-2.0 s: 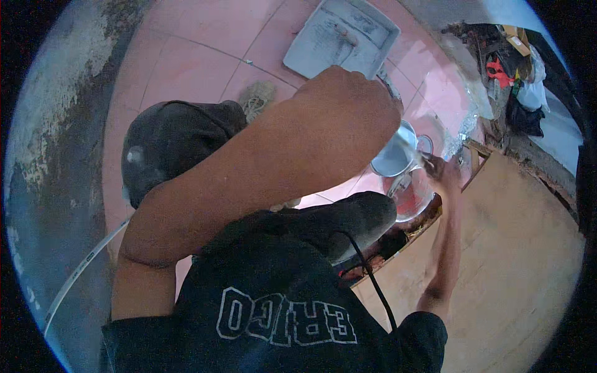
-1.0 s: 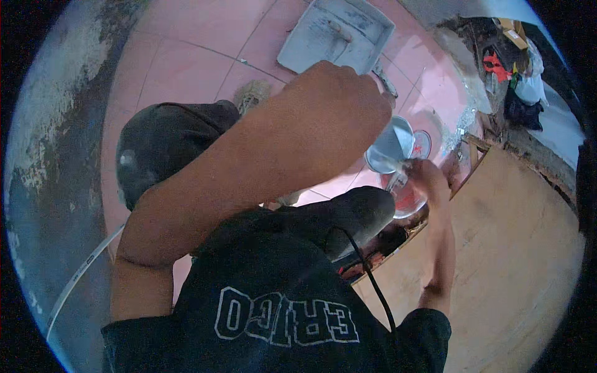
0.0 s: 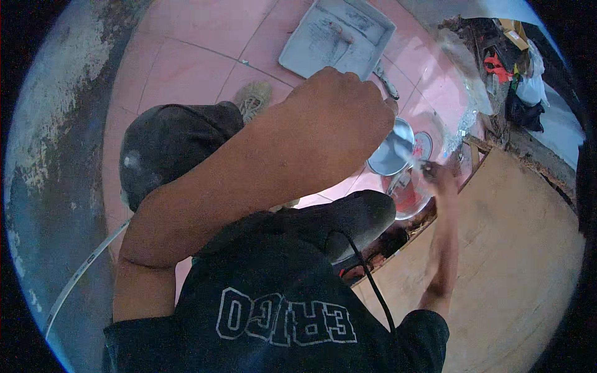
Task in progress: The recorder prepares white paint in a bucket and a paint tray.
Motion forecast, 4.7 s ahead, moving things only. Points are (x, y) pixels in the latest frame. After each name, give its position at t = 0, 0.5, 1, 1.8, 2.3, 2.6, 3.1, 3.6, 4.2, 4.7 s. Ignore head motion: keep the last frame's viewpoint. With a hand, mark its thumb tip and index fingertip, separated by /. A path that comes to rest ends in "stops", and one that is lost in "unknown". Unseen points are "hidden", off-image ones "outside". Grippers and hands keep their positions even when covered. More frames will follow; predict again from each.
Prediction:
wooden stirring stick: (412, 159) (394, 161) (403, 153) (399, 156) (417, 154) (396, 154) (393, 157) (400, 157) (444, 199) (407, 174)
left hand: (358, 135)/(374, 114) (353, 134)/(367, 111) (361, 139)/(378, 114) (357, 138)/(376, 114) (367, 141)/(383, 120) (359, 139)/(372, 119) (359, 142)/(374, 120) (371, 140)/(388, 115) (369, 116)/(389, 90) (363, 120)/(381, 95)
right hand: (417, 170)/(418, 165) (405, 164)/(406, 161) (411, 168)/(409, 159) (407, 165)/(408, 161) (424, 165)/(424, 154) (403, 159)/(405, 161) (402, 160)/(402, 160) (412, 167)/(411, 163) (463, 226)/(463, 219) (420, 183)/(421, 178)

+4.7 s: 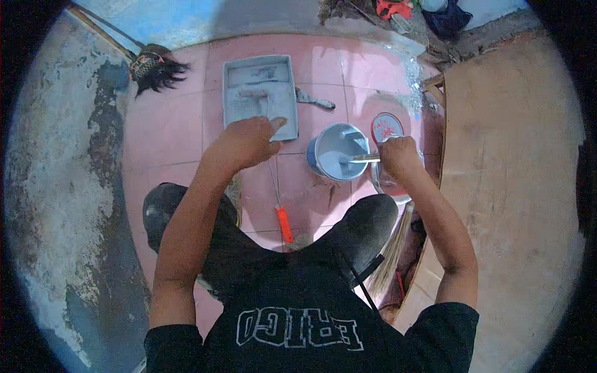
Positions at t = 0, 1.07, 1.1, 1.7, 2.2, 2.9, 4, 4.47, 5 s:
blue and red paint bucket: (339, 152) (336, 151) (336, 151) (346, 151) (346, 151) (344, 151) (302, 84) (297, 80) (299, 77)
wooden stirring stick: (370, 158) (328, 140) (328, 140) (338, 149) (351, 147) (368, 138) (305, 48) hidden hidden
left hand: (278, 147)/(282, 120) (330, 141)/(324, 134) (329, 141)/(323, 135) (347, 161)/(339, 144) (356, 162)/(340, 148) (372, 150)/(367, 143) (307, 22)/(305, 27) (281, 5)/(280, 11) (273, 2)/(273, 7)
right hand: (386, 157)/(385, 152) (354, 125)/(359, 138) (354, 128)/(360, 140) (374, 140)/(368, 139) (376, 143)/(368, 140) (342, 182)/(335, 182) (337, 102)/(334, 111) (327, 84)/(331, 92) (325, 76)/(333, 84)

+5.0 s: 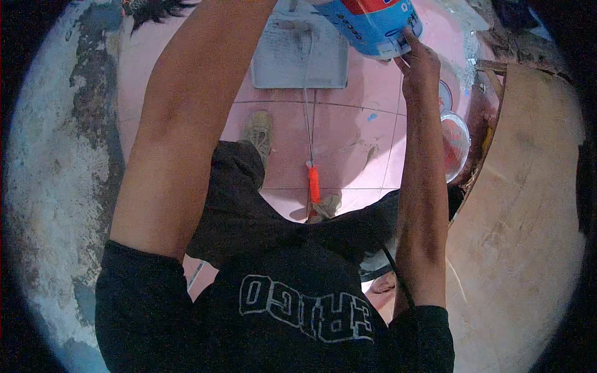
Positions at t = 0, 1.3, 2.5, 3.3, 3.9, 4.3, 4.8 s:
blue and red paint bucket: (375, 22) (381, 27) (367, 36) (372, 38) (393, 49) (394, 79) (398, 88)
wooden stirring stick: hidden hidden hidden hidden (463, 22) (459, 67) (457, 86)
left hand: outside outside outside outside (469, 42)/(449, 32) (470, 86)/(446, 63) (471, 104)/(449, 80)
right hand: (407, 31)/(407, 40) (416, 28)/(413, 36) (394, 63)/(378, 65) (372, 86)/(363, 82) (400, 124)/(391, 117) (398, 137)/(392, 130) (391, 149)/(390, 142)

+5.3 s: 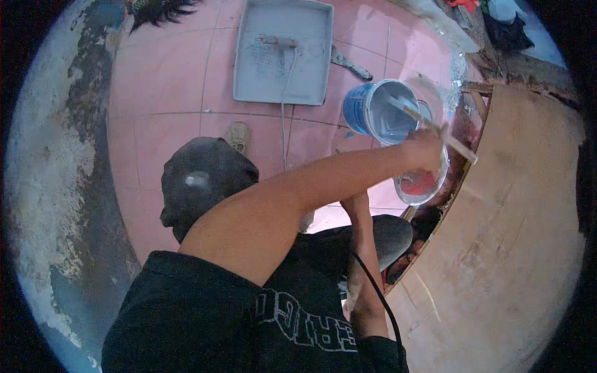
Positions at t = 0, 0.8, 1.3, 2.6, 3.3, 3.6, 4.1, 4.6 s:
wooden stirring stick: (431, 128) (418, 134) stops
clear plastic cup: (416, 170) (416, 170) (416, 170) (416, 170) (416, 170) (416, 170) (415, 169) (424, 183)
left hand: (437, 158)/(440, 123) (204, 39)/(215, 6) (167, 142)/(180, 93) (171, 183)/(175, 129) (218, 100)/(238, 64) (244, 105)/(266, 69) (237, 109)/(256, 72) (239, 109)/(261, 72)
right hand: (331, 180)/(340, 160) (388, 107)/(371, 98) (349, 75)/(339, 65) (406, 46)/(384, 37) (426, 198)/(422, 198) (411, 185)/(409, 180) (416, 172)/(414, 168) (421, 184)/(431, 185)

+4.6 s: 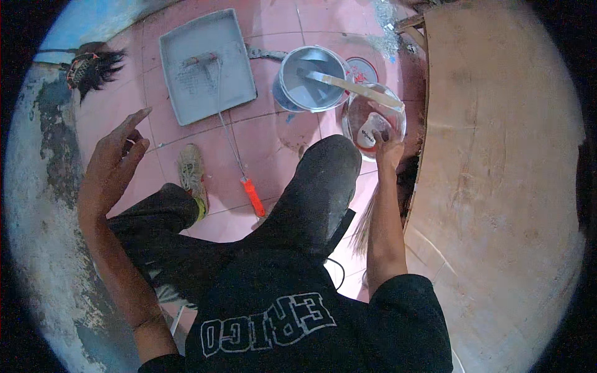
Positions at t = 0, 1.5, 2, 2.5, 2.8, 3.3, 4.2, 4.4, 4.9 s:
clear plastic cup: (374, 130) (426, 136) (338, 39) (228, 21) (229, 19) (228, 18) (236, 14) (244, 10) (260, 18)
left hand: (142, 143)/(147, 109) (147, 146)/(150, 111) (150, 167)/(147, 134) (184, 211)/(177, 174) (174, 216)/(166, 181) (175, 223)/(166, 188) (173, 220)/(166, 181) (179, 220)/(169, 179) (172, 205)/(167, 169)
right hand: (376, 132)/(388, 129) (432, 155)/(436, 151) (365, 56)/(374, 54) (235, 19)/(247, 12) (229, 16)/(239, 8) (227, 16)/(235, 6) (233, 10)/(242, 0) (242, 7)/outside (269, 14)/(281, 9)

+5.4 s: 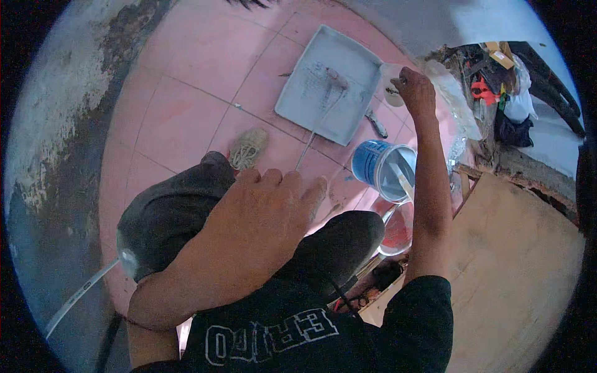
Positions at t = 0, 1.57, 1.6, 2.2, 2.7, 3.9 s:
clear plastic cup: (394, 85) (398, 232) (398, 232) (403, 222) stops
left hand: (297, 228)/(314, 182) (281, 142)/(308, 104) (278, 140)/(304, 102) (195, 151)/(204, 126) (208, 171)/(220, 154) unknown
right hand: (394, 80)/(405, 80) (392, 237)/(397, 243) (392, 238)/(396, 245) (351, 260)/(358, 257) (294, 335)/(280, 326) unknown

